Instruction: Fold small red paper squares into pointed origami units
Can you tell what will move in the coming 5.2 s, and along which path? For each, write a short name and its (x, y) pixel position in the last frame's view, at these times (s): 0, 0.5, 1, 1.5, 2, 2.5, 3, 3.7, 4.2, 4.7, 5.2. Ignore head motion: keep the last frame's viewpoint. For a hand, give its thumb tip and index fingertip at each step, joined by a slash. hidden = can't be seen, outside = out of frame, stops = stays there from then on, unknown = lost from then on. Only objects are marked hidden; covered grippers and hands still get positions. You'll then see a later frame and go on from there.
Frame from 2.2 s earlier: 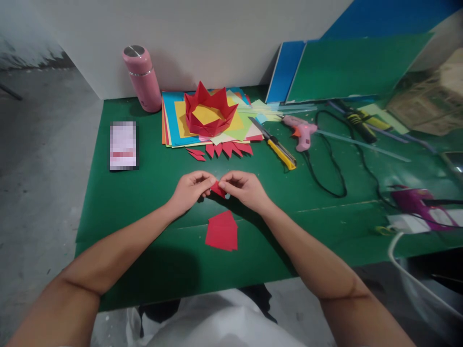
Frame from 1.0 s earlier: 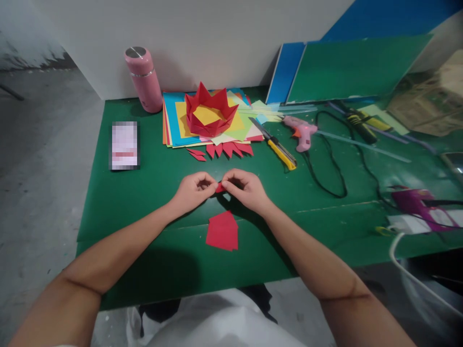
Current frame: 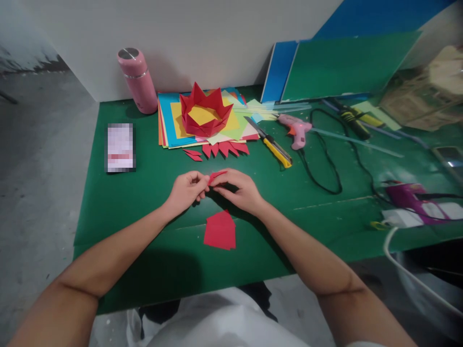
folded red paper unit: (215, 177) (216, 174) (217, 176) (219, 177) (219, 178) (221, 181) (217, 181) (215, 182) stops
left hand: (213, 175)/(206, 187) (214, 181)/(209, 185) (216, 187)/(211, 188) (215, 186)/(210, 188) (212, 188)/(209, 189) (214, 184)/(211, 183) (216, 184)/(211, 184) (217, 185)/(209, 187) (215, 186)/(208, 188) stops
right hand: (214, 187)/(211, 189) (215, 182)/(214, 184) (215, 184)/(218, 182) (216, 184)/(230, 176) (215, 186)/(225, 169) (215, 184)/(219, 181) (217, 182)/(223, 181) (214, 186)/(221, 185) (214, 183)/(219, 187) (214, 183)/(217, 185) (214, 184)/(216, 184)

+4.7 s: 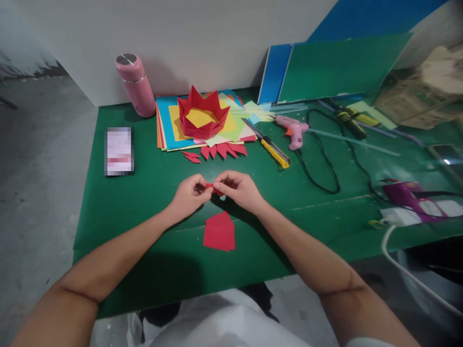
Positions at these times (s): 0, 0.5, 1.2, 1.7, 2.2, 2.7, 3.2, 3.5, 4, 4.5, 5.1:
left hand: (213, 189)/(205, 191) (212, 185)/(206, 187) (211, 186)/(207, 191) (213, 181)/(210, 186) (211, 179)/(211, 187) (211, 180)/(212, 185) (211, 179)/(211, 186) (212, 178)/(212, 186) (214, 183)/(214, 186) (216, 189)/(213, 195) (215, 193)/(212, 195)

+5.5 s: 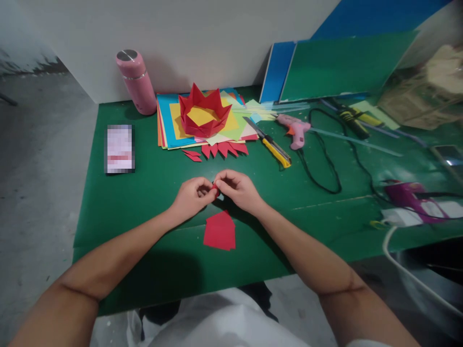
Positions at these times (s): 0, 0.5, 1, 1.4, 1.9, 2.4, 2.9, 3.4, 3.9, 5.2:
left hand: (217, 190)/(212, 193) (218, 189)/(211, 189) (213, 184)/(211, 186) (215, 180)/(209, 182) (213, 176)/(206, 177) (213, 187)/(212, 186) (214, 185)/(210, 189) (220, 188)/(214, 190) (217, 184)/(209, 190) (213, 184)/(209, 188)

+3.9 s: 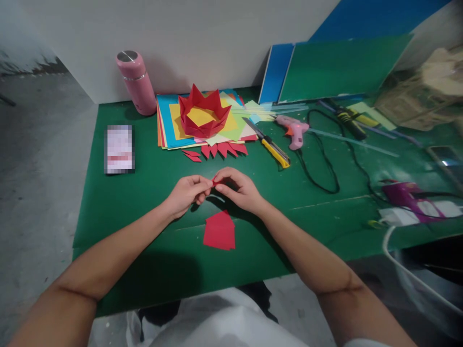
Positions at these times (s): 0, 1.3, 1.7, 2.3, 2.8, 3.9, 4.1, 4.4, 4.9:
folded red paper unit: (214, 183) (214, 181) (216, 182) (218, 181) (221, 182) (223, 179) (221, 180) stops
right hand: (217, 185)/(216, 183) (217, 185)/(214, 189) (217, 185)/(219, 186) (216, 187)/(225, 183) (215, 188)/(218, 178) (218, 182)/(222, 179) (216, 185)/(220, 180) (220, 176)/(217, 178) (220, 176)/(222, 184)

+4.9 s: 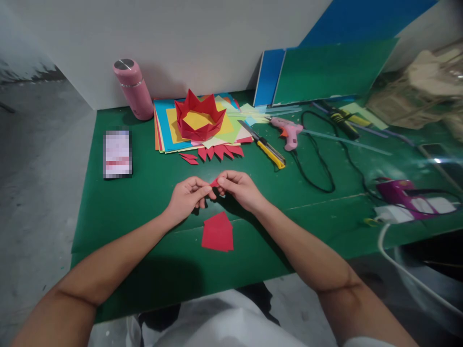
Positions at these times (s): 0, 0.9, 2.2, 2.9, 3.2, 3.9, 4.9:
folded red paper unit: (215, 183) (214, 188) (187, 164) stops
small red paper square: (218, 231) (218, 231) (214, 221) (214, 218) (209, 189) (207, 183) (207, 183)
left hand: (214, 186)/(207, 189) (211, 187)/(210, 191) (190, 173)/(194, 170) (204, 183)/(208, 176) (212, 188)/(210, 175) (210, 182)/(210, 180) (210, 185)/(211, 182)
right hand: (217, 179)/(219, 186) (215, 187)/(215, 186) (210, 216)/(208, 210) (209, 209)/(210, 209) (216, 181)/(220, 174) (213, 184)/(215, 184) (214, 184)/(220, 183)

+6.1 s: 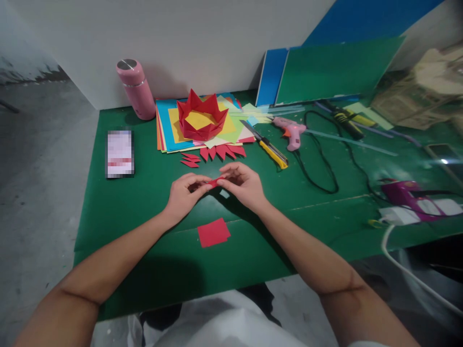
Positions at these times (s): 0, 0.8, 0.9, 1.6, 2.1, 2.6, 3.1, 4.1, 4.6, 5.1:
left hand: (212, 185)/(212, 182) (211, 186)/(215, 186) (212, 187)/(215, 188) (213, 190)/(212, 193) (212, 192)/(215, 192) (207, 194)/(209, 199) (204, 193)/(209, 199) (210, 186)/(209, 185) (207, 184)/(205, 177) (205, 183)/(207, 181)
right hand: (217, 182)/(220, 172) (216, 180)/(219, 174) (216, 181)/(218, 176) (212, 184)/(212, 183) (213, 184)/(211, 180) (212, 184)/(210, 180) (226, 178)/(212, 173) (216, 180)/(212, 182) (216, 180)/(209, 180) (216, 182)/(213, 184)

